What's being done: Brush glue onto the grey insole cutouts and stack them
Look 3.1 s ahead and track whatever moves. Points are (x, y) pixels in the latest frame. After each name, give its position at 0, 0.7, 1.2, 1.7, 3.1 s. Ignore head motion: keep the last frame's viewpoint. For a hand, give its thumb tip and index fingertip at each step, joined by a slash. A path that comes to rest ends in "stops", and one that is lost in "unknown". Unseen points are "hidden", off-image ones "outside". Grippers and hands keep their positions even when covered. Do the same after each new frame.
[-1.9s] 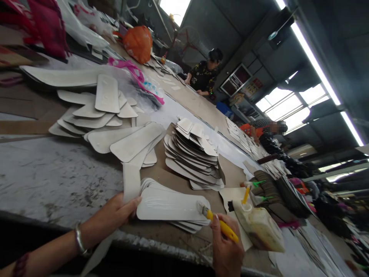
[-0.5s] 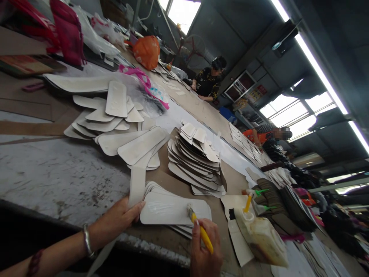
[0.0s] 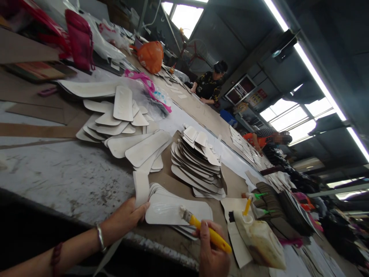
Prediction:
yellow-handled glue brush: (206, 230) (221, 231) (203, 239) (169, 235) (171, 202)
grey insole cutout: (178, 211) (179, 213) (180, 213) (185, 216) (169, 211)
bunch of long pale strips: (141, 189) (140, 192) (140, 192) (143, 204) (143, 190)
left hand: (153, 203)/(146, 216) (151, 205)/(141, 218) (151, 202)/(142, 216) (150, 216)/(149, 232) (149, 209)/(146, 210)
right hand: (204, 221)/(201, 223) (218, 227)/(217, 224) (203, 232)/(199, 232) (167, 216)/(164, 219) (164, 209)/(170, 215)

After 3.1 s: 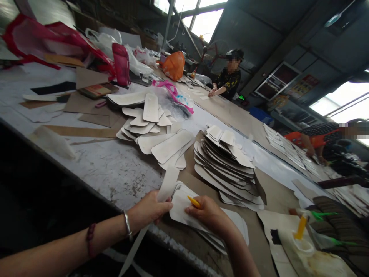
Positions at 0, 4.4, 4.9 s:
yellow-handled glue brush: (195, 203) (261, 267) (259, 261)
grey insole cutout: (193, 212) (199, 232) (199, 216)
bunch of long pale strips: (167, 186) (153, 193) (147, 187)
single pale strip: (212, 231) (199, 236) (198, 216)
left hand: (173, 205)/(170, 207) (169, 211)/(164, 213) (162, 196)/(163, 200)
right hand: (188, 209)/(194, 217) (248, 250)/(231, 251) unknown

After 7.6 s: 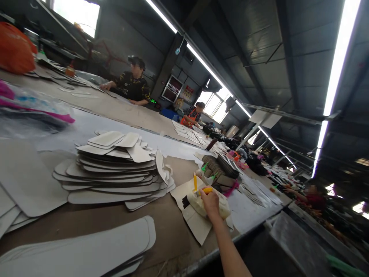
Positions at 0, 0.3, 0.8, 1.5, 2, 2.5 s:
yellow-handled glue brush: (205, 191) (203, 191) (214, 201) (97, 268) (145, 243) outside
grey insole cutout: (81, 252) (81, 252) (78, 263) (84, 261) (64, 270) (66, 271)
right hand: (200, 186)/(201, 191) (195, 189)/(197, 192) (209, 198)/(211, 200) (78, 265)/(93, 262) (134, 241)/(144, 239) (108, 274)/(104, 271)

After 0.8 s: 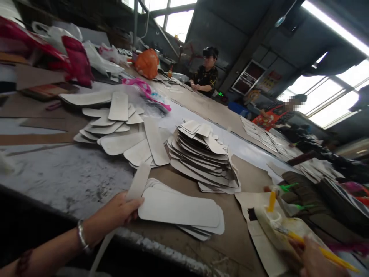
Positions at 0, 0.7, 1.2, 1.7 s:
yellow-handled glue brush: (314, 247) (193, 223) (223, 231) (197, 239)
left hand: (147, 199)/(137, 210) (142, 204)/(140, 218) (141, 203)/(135, 216) (142, 203)/(134, 218)
right hand: (301, 235)/(307, 241) (185, 212)/(187, 216) (215, 222)/(219, 226) (198, 233)/(196, 228)

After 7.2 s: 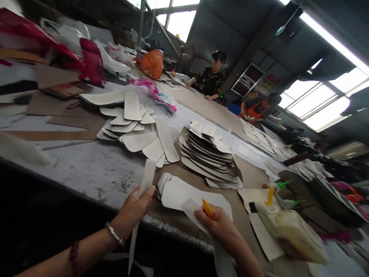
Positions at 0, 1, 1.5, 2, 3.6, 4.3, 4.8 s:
yellow-handled glue brush: (208, 209) (184, 185) (187, 190) (225, 202) (233, 205) (237, 237) (241, 241)
grey insole cutout: (195, 201) (189, 196) (194, 200) (189, 202) (191, 204) (187, 214) (187, 221)
bunch of long pale strips: (147, 178) (158, 178) (159, 178) (153, 181) (153, 182) (140, 183) (150, 181)
single pale strip: (218, 245) (208, 213) (199, 205) (189, 200) (190, 203) (187, 213) (187, 219)
left hand: (158, 185)/(156, 193) (169, 187)/(166, 195) (167, 189)/(167, 190) (165, 195)/(161, 194) (167, 197)/(162, 198) (155, 195)/(146, 202) (164, 197)/(164, 197)
right hand: (197, 211)/(206, 220) (179, 194)/(186, 196) (187, 200)/(193, 200) (221, 203)/(220, 206) (226, 202)/(228, 214) (228, 221)/(220, 218) (225, 224)/(220, 219)

